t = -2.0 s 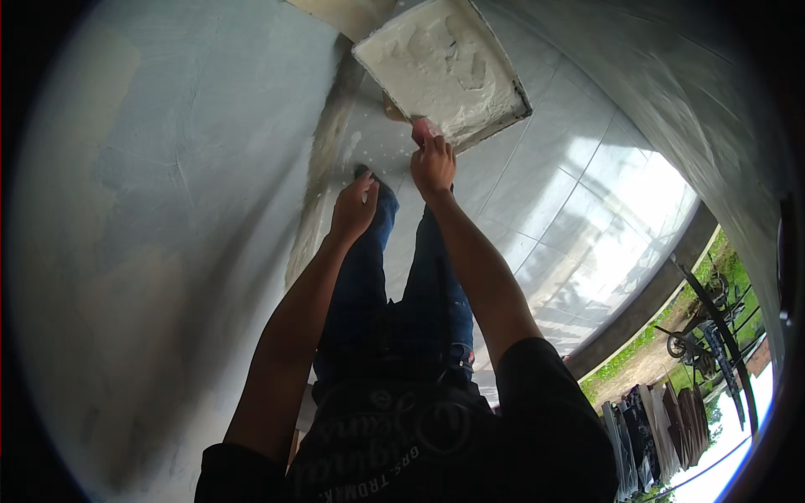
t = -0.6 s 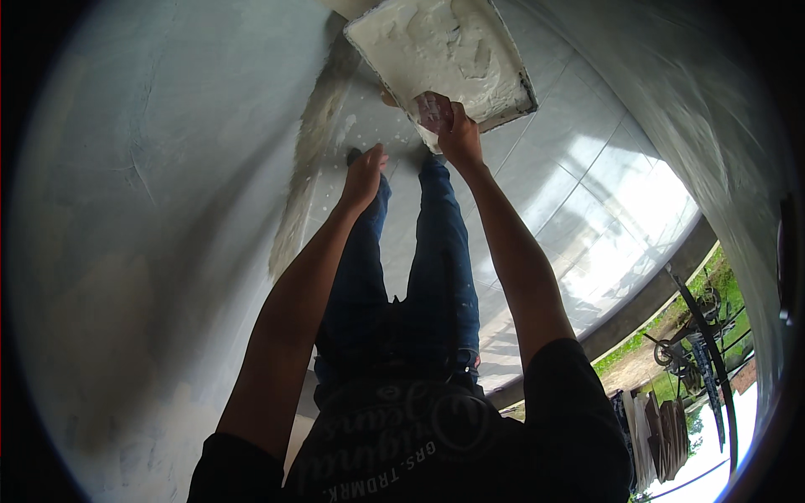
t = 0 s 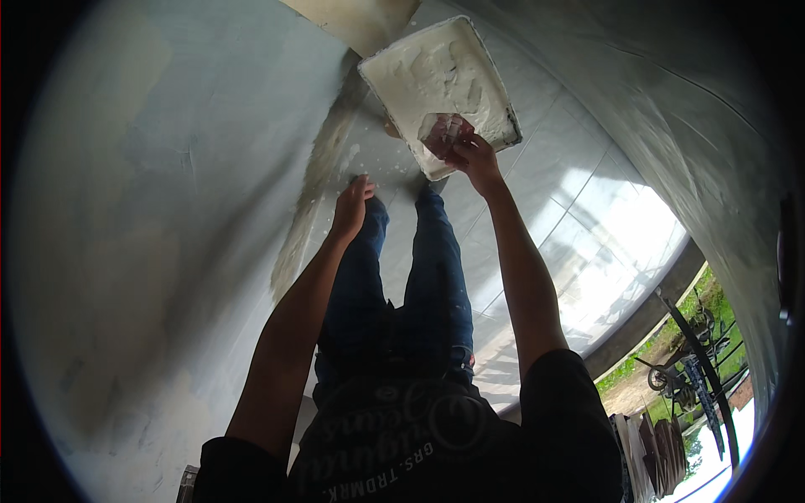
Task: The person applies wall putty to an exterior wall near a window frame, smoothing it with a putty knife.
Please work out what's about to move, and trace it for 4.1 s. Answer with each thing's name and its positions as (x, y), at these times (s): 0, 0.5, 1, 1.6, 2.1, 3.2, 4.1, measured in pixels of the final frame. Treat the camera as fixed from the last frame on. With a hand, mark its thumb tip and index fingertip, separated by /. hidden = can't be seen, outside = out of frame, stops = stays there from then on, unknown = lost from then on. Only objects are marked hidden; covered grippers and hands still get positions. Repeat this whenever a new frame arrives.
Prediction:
red plastic putty scraper: (445, 135) (474, 127) (510, 141) (544, 220) hidden hidden hidden
left hand: (362, 175)/(368, 175) (324, 153)/(339, 124) (162, 226)/(192, 94) (130, 452)/(42, 327) unknown
right hand: (455, 145)/(453, 136) (479, 150)/(480, 109) (520, 179)/(511, 116) (547, 289)/(549, 160) unknown

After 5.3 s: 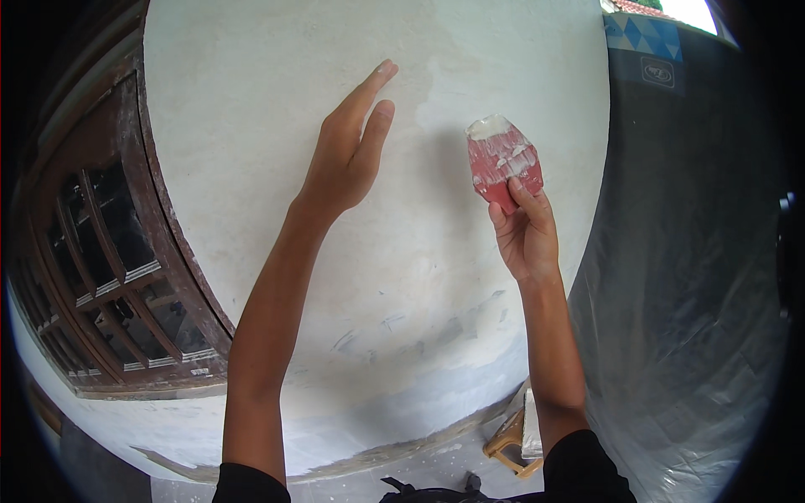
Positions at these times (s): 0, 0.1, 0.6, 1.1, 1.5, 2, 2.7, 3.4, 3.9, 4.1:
red plastic putty scraper: (504, 161) (498, 166) (502, 182) (498, 202) (411, 161) (276, 8) (192, 21) (202, 3) (207, 57) (205, 19)
right hand: (518, 179)/(504, 164) (513, 183)/(499, 168) (519, 201)/(503, 182) (516, 221)/(500, 200) (423, 180)/(414, 160) (276, 34)/(280, 11) (212, 30)/(192, 17) (226, 14)/(205, 1) (226, 75)/(211, 52) (224, 44)/(209, 21)

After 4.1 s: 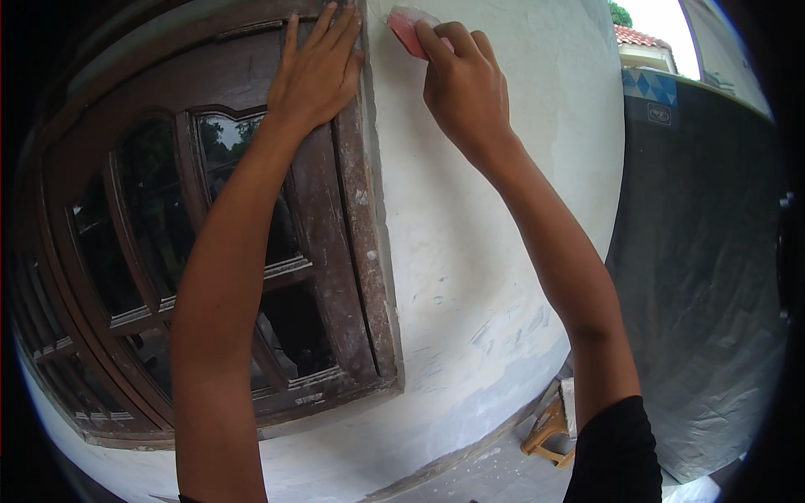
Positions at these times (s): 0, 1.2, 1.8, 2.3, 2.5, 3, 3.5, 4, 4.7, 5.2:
red plastic putty scraper: (416, 31) (394, 74) (392, 68) (410, 66) (421, 45) (409, 80) (400, 64) (394, 13) (389, 56) (407, 36)
right hand: (434, 65)/(424, 35) (419, 95)/(404, 67) (417, 91)/(401, 60) (430, 92)/(415, 59) (440, 73)/(422, 41) (432, 101)/(412, 70) (424, 85)/(406, 57) (421, 34)/(399, 11) (410, 77)/(398, 48) (427, 61)/(411, 37)

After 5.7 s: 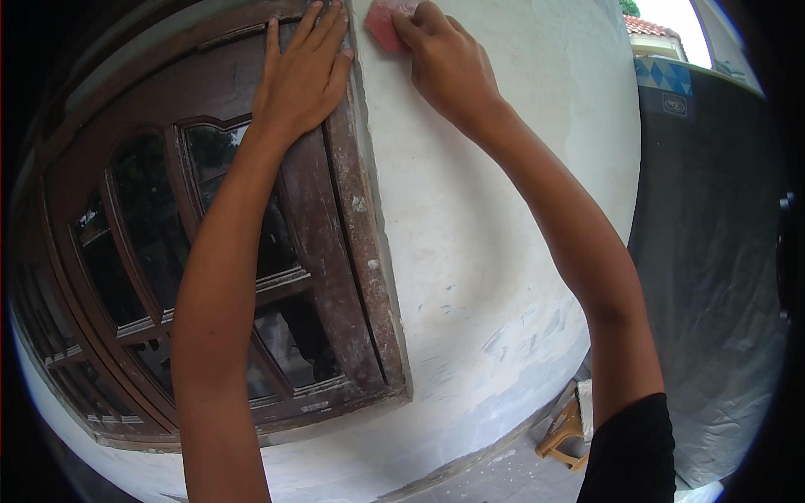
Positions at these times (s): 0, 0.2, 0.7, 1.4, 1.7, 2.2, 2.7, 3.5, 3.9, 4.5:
red plastic putty scraper: (394, 23) (408, 89) (398, 64) (403, 82) (398, 11) (411, 4) (402, 14) (458, 6) (404, 15) (428, 12)
right hand: (424, 46)/(401, 20) (434, 108)/(410, 74) (427, 90)/(406, 61) (432, 101)/(407, 71) (432, 29)/(407, 6) (441, 25)/outside (433, 46)/(406, 17) (463, 17)/(453, 5) (429, 32)/(410, 4) (450, 40)/(426, 7)

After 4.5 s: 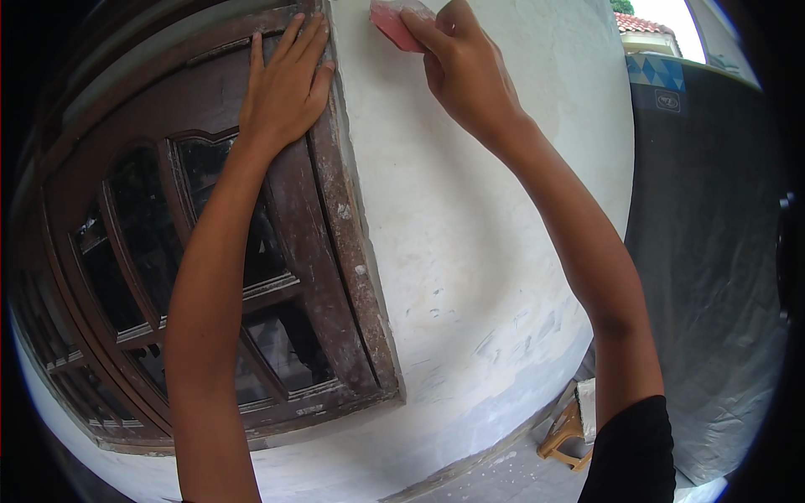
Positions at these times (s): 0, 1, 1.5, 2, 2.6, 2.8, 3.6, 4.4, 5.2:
red plastic putty scraper: (404, 24) (401, 85) (402, 77) (384, 40) (378, 42) (401, 73) (409, 12) (461, 58) (495, 85)
right hand: (427, 50)/(402, 19) (428, 104)/(401, 71) (428, 100)/(401, 70) (411, 60)/(392, 35) (404, 60)/(383, 38) (427, 89)/(401, 58) (430, 7)/(417, 4) (486, 73)/(472, 48) (549, 111)/(508, 62)

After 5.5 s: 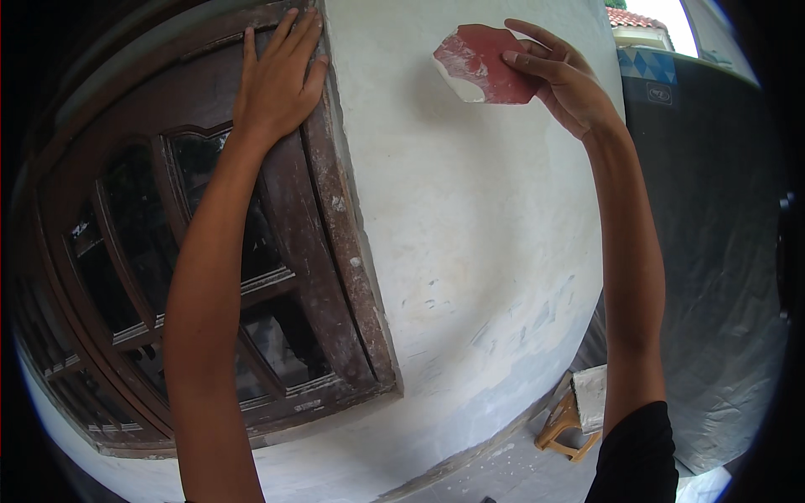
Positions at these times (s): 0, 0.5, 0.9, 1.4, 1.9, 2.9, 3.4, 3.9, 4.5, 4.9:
red plastic putty scraper: (487, 64) (442, 37) (407, 20) (433, 13) (427, 58) (425, 76) (411, 62) (420, 53) (424, 86) (560, 175)
right hand: (505, 52)/(497, 32) outside (432, 45)/(416, 27) (453, 46)/(439, 29) (447, 90)/(435, 67) (443, 102)/(429, 81) (432, 95)/(415, 67) (441, 82)/(424, 59) (453, 115)/(437, 92) (567, 205)/(562, 202)

